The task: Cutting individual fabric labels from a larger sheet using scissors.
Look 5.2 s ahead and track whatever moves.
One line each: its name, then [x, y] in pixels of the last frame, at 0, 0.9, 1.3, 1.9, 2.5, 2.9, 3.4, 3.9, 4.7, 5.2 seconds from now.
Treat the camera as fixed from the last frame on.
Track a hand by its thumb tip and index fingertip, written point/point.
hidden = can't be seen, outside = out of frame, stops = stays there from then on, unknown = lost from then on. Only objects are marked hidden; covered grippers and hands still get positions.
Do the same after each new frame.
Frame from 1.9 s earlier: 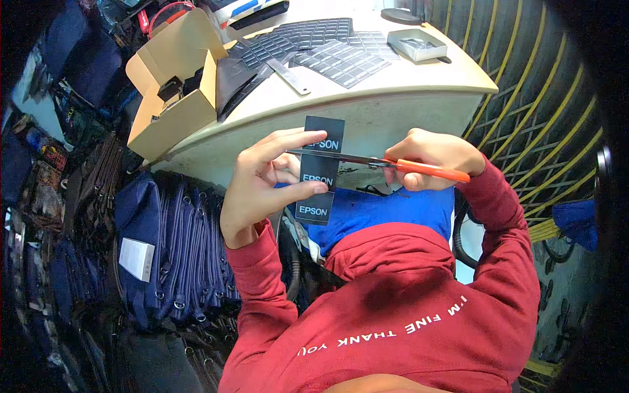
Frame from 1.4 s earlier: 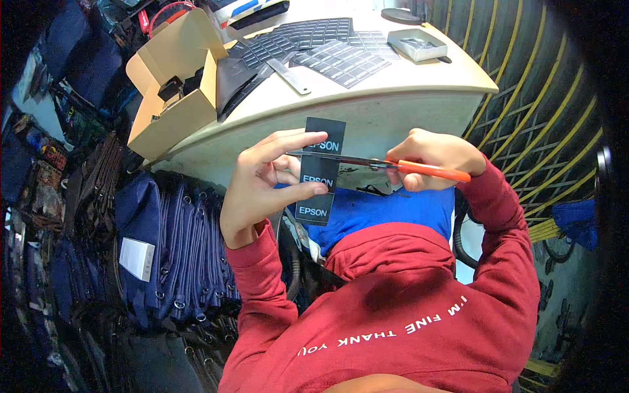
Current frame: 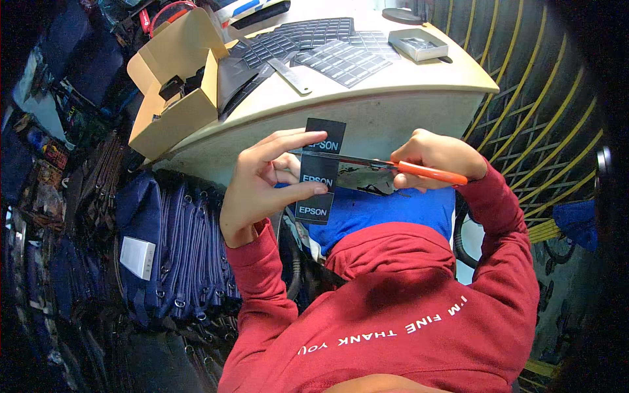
orange-handled scissors: [385, 165] [381, 102] [421, 18] [389, 91] [374, 111] [385, 160] [382, 178] [387, 181] [385, 173] [386, 174]
black EPSON label strip: [319, 174] [354, 191] [350, 191] [342, 172] [338, 151] [301, 134] [302, 148] [318, 155] [325, 165] [325, 167]
left hand: [319, 193]/[322, 136] [356, 189]/[363, 139] [351, 190]/[357, 138] [344, 166]/[327, 132] [342, 171]/[338, 138] [313, 161]/[300, 112] [310, 180]/[302, 126] [320, 189]/[318, 135] [325, 199]/[330, 142] [325, 200]/[330, 144]
right hand: [389, 183]/[413, 183] [376, 127]/[371, 109] [420, 31]/[424, 25] [385, 108]/[380, 99] [362, 140]/[357, 127] [384, 200]/[370, 174] [397, 232]/[390, 179] [418, 235]/[382, 132] [427, 213]/[363, 140] [435, 215]/[361, 139]

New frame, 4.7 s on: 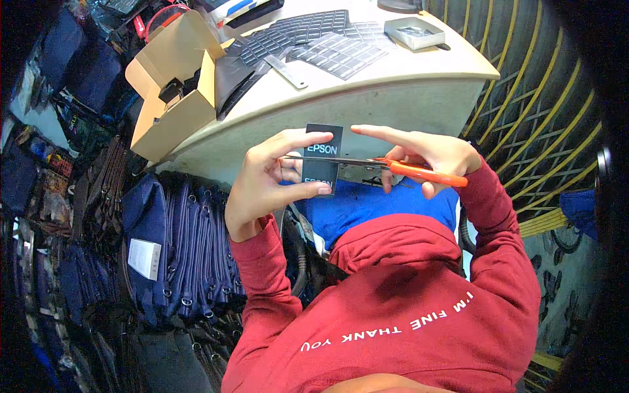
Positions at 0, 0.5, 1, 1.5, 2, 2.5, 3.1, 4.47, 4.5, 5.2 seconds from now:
right hand: [425, 204]/[359, 131] [433, 207]/[358, 131] [435, 209]/[358, 130] [429, 209]/[358, 133] [435, 212]/[359, 131] [431, 208]/[359, 133] [435, 207]/[359, 134] [408, 195]/[360, 134] [407, 193]/[361, 135] [395, 185]/[361, 139]

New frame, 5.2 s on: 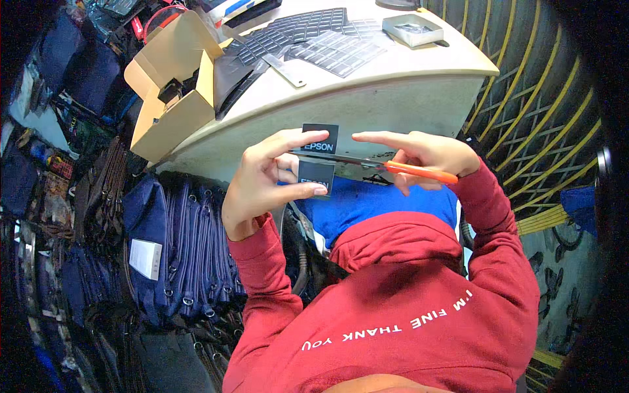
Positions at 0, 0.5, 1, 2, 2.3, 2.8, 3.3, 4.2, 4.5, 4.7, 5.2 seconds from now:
orange-handled scissors: [378, 164] [407, 97] [417, 70] [448, 92] [439, 92] [438, 93] [417, 94] [426, 100] [449, 98] [439, 106] [433, 129]
black EPSON label strip: [316, 167] [305, 125] [342, 68] hidden hidden hidden hidden hidden hidden hidden hidden
left hand: [321, 189]/[323, 134] [315, 144]/[308, 114] [347, 78]/[344, 58] [399, 43]/[387, 20] [409, 37]/[400, 16] [400, 39]/[391, 20] [421, 76]/[418, 56] [391, 75]/[388, 58] [370, 80]/[356, 62] [368, 90]/[360, 69] [359, 104]/[354, 92]
right hand: [394, 182]/[360, 136] [419, 111]/[400, 82] [426, 79]/[413, 62] [457, 110]/[465, 82] [447, 113]/[456, 80] [427, 123]/[445, 84] [403, 124]/[429, 73] [408, 116]/[441, 90] [449, 109]/[443, 97] [458, 114]/[428, 110] [450, 129]/[419, 142]

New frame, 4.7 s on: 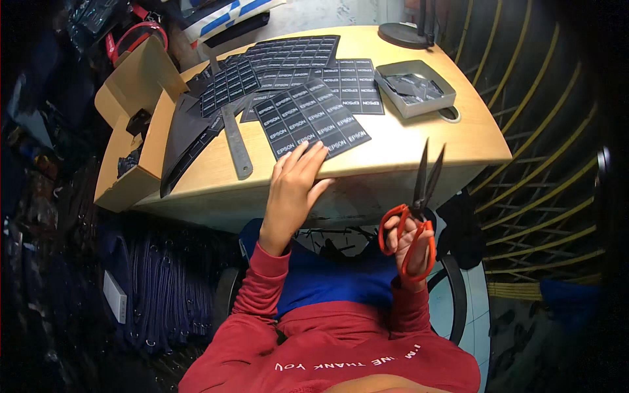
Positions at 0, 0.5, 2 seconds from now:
orange-handled scissors: [417, 212] [401, 236] [372, 261]
black EPSON label sheet: [310, 121] [308, 135] [319, 157]
left hand: [332, 179]/[326, 150] [312, 205]/[305, 195] [341, 195]/[341, 190]
right hand: [435, 235]/[404, 208] [422, 241]/[381, 246] [372, 289]/[362, 271]

